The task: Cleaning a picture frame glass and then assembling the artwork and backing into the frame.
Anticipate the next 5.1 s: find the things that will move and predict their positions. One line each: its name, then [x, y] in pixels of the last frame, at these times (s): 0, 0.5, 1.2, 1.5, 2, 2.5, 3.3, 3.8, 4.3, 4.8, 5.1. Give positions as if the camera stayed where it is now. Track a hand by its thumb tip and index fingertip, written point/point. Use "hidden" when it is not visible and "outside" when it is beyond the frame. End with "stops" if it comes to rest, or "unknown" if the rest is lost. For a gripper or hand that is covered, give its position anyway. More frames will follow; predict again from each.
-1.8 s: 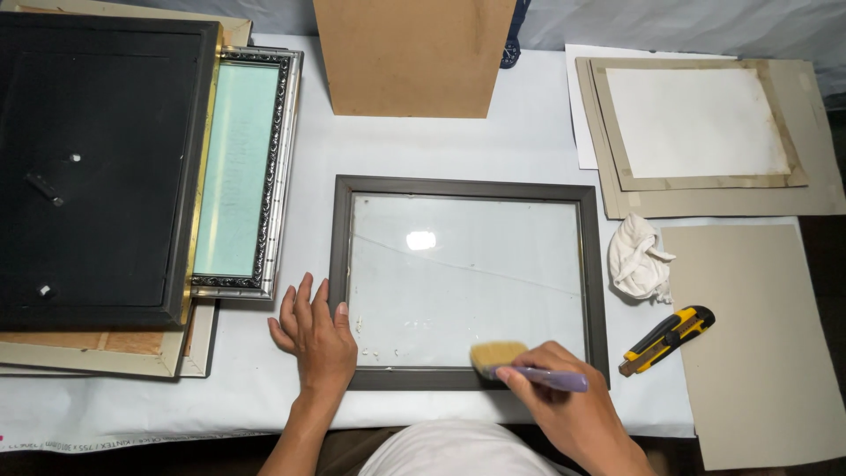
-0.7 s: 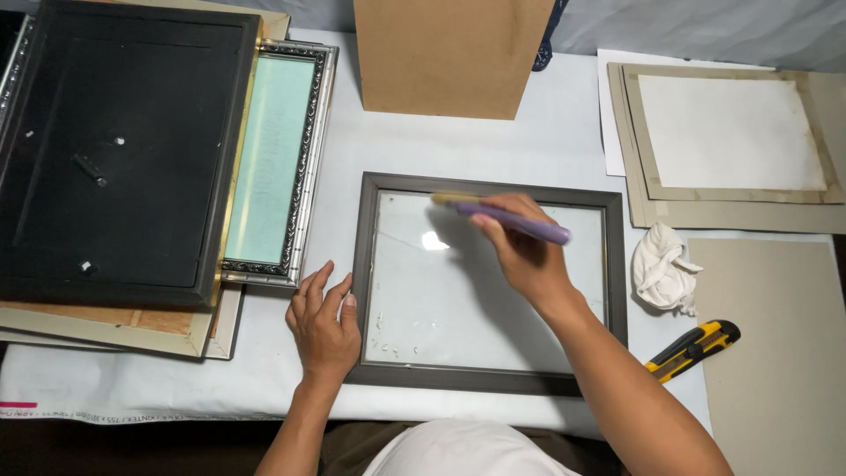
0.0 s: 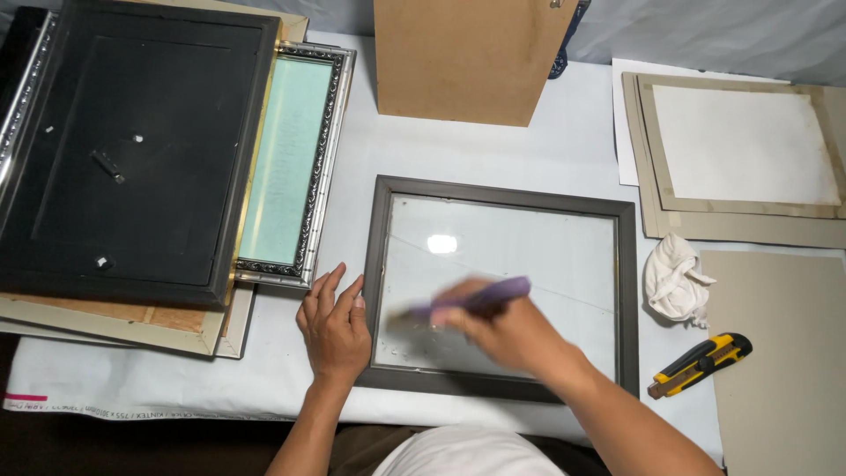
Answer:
purple-handled paintbrush: [456, 305] [409, 395] [496, 214] [642, 237] [632, 227] [449, 261] [626, 312] [513, 304] [660, 339] [486, 347] [625, 375]
left hand: [359, 298]/[364, 278] [348, 295]/[348, 266] [378, 298]/[363, 272] [377, 302]/[363, 275] [377, 303]/[363, 275] [376, 298]/[363, 273] [373, 298]/[368, 274] stops
right hand: [439, 318]/[442, 312] [400, 413]/[401, 396] [482, 216]/[486, 202] [637, 239]/[637, 226] [633, 236]/[637, 224] [430, 263]/[438, 245] [593, 310]/[600, 288] [504, 309]/[501, 282] [653, 338]/[667, 316] [479, 355]/[473, 326] [617, 378]/[616, 354]

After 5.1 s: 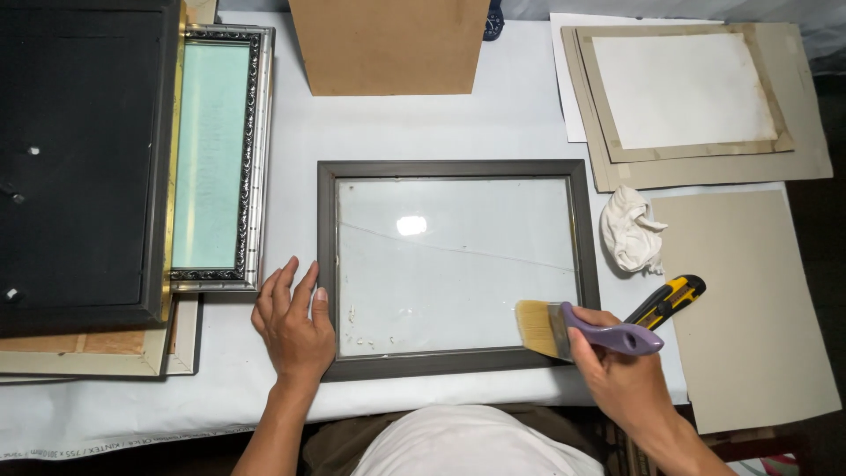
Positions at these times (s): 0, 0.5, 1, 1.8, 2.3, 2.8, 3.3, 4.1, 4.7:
purple-handled paintbrush: [580, 332] [587, 209] [623, 354] [615, 202] [493, 286] [586, 131] [322, 315] [375, 388] [626, 206]
left hand: [321, 291]/[317, 267] [319, 290]/[317, 266] [318, 293]/[315, 267] [320, 291]/[314, 266] [316, 293]/[310, 267] [317, 293]/[311, 267] [265, 351]/[274, 329] [346, 382]/[292, 326] [355, 378]/[290, 329]
right hand: [573, 337]/[571, 313] [576, 214]/[571, 190] [624, 360]/[600, 334] [608, 201]/[611, 189] [487, 288]/[481, 270] [566, 135]/[573, 123] [323, 333]/[283, 316] [361, 397]/[353, 382] [609, 204]/[604, 197]

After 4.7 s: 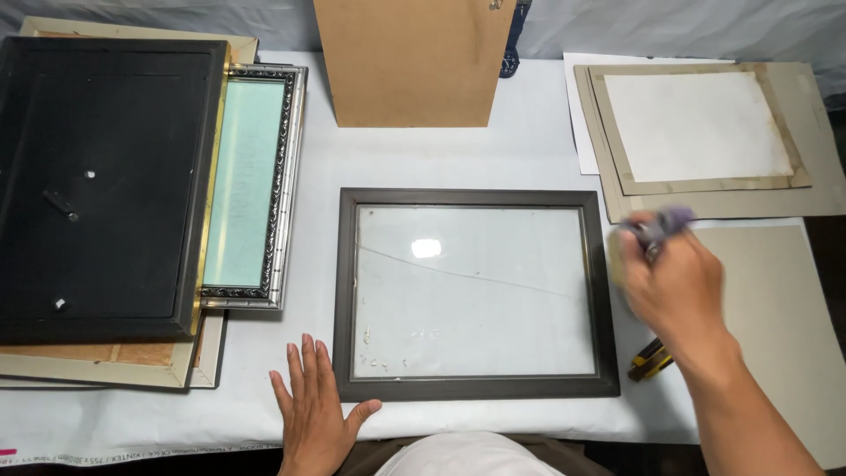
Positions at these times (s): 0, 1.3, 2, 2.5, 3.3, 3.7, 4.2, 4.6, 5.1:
purple-handled paintbrush: [648, 237] [526, 159] stops
matted artwork with white paper back: [697, 127] [697, 127] [697, 127] [697, 127] [697, 127] [688, 109] [695, 106] [729, 130] [723, 211]
left hand: [377, 399]/[318, 348] [359, 322]/[336, 289] [362, 295]/[336, 260] [375, 283]/[344, 250] [375, 280]/[344, 247] [374, 279]/[342, 247] [374, 279]/[343, 246] [374, 279]/[342, 246] [401, 263]/[417, 245]
right hand: [630, 234]/[625, 228] [576, 309]/[599, 287] [554, 266]/[572, 233] [488, 161]/[512, 122] [690, 163]/[707, 167] [717, 156]/[699, 171] [694, 162]/[692, 157] [770, 163]/[762, 160] [699, 304]/[687, 271]

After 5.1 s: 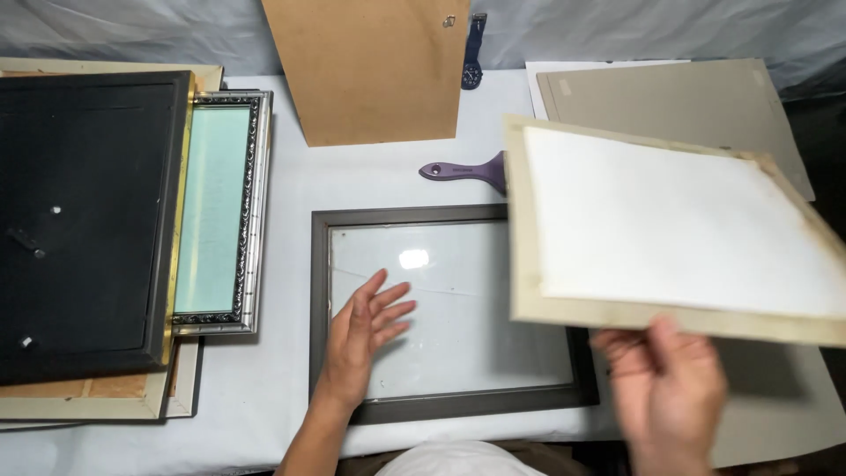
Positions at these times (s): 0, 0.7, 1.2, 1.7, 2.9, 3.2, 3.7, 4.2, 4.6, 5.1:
matted artwork with white paper back: [671, 231] [456, 309] [455, 306] [485, 414] [443, 314] stops
left hand: [358, 297]/[383, 272] [338, 318]/[327, 290] [343, 316]/[329, 296] [335, 409]/[330, 394] [327, 327]/[316, 303] [333, 314]/[325, 287] [388, 279]/[366, 244] [352, 393]/[343, 317] [356, 399]/[342, 323] [398, 392]/[387, 322]
right hand: [661, 322]/[649, 287] [592, 360]/[577, 360] [574, 363]/[582, 345] [607, 385]/[591, 364] [561, 327]/[568, 296] [554, 310]/[565, 272] [483, 268]/[505, 231] [543, 375]/[547, 301] [548, 375]/[557, 308] [532, 384]/[531, 313]

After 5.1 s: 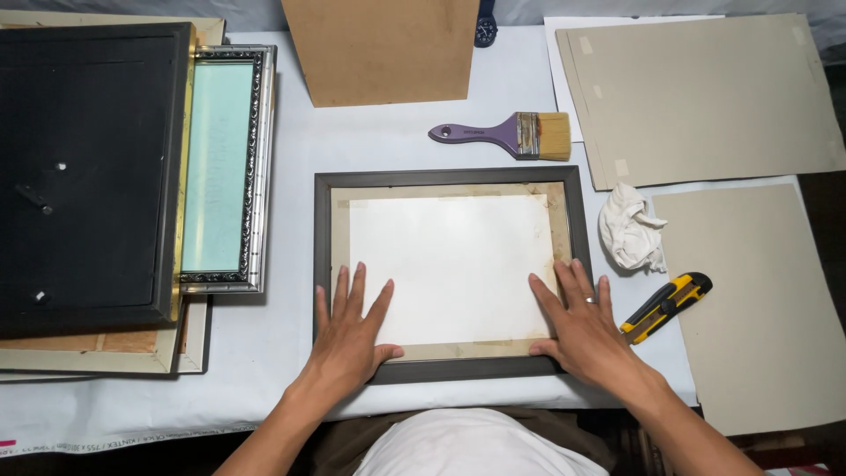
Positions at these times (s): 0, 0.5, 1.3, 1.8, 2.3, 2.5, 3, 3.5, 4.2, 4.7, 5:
brown backing board: [383, 46] [383, 46] [383, 46] [383, 46] [383, 46] [383, 46] outside outside [459, 282] [457, 274] [452, 270]
left hand: [399, 352]/[389, 283] [385, 350]/[369, 285] [430, 237]/[414, 200] [414, 239]/[387, 202] [383, 267]/[357, 225] [369, 284]/[332, 245] [358, 272]/[317, 235] [331, 146]/[302, 110] [345, 302]/[320, 271] [347, 287]/[314, 257] [349, 284]/[319, 255]
right hand: [534, 347]/[535, 277] [541, 346]/[541, 278] [441, 243]/[451, 203] [480, 233]/[491, 196] [498, 182]/[502, 159] [464, 60]/[494, 18] outside [522, 178]/[522, 139] [588, 307]/[593, 271] [571, 296]/[585, 264] [564, 286]/[582, 255]

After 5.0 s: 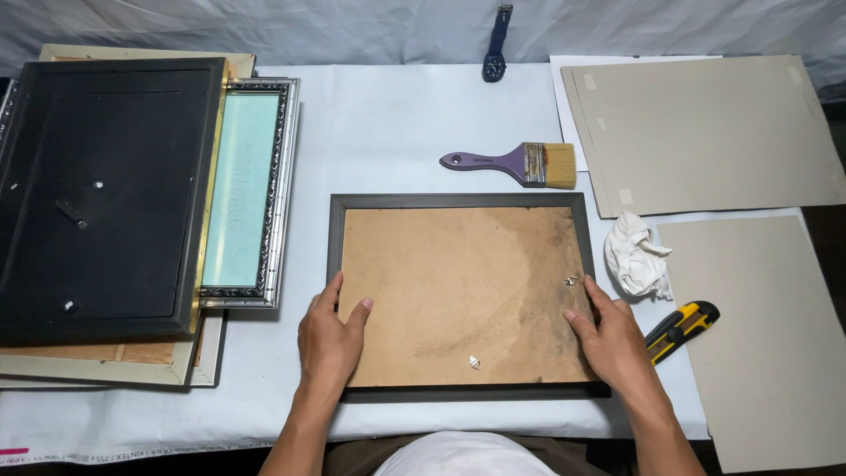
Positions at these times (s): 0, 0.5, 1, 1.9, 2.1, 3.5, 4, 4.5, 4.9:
left hand: [364, 306]/[336, 278] [364, 303]/[339, 278] [356, 303]/[344, 287] [358, 319]/[342, 299] [359, 319]/[343, 299] [400, 377]/[348, 312] [399, 389]/[338, 318] [389, 381]/[345, 317] [377, 376]/[356, 321]
right hand: [572, 313]/[588, 283] [561, 317]/[581, 285] [567, 311]/[581, 277] [573, 314]/[582, 289] [572, 313]/[580, 290] [533, 373]/[548, 336] [551, 380]/[570, 346] [539, 379]/[561, 344] [536, 371]/[556, 328]

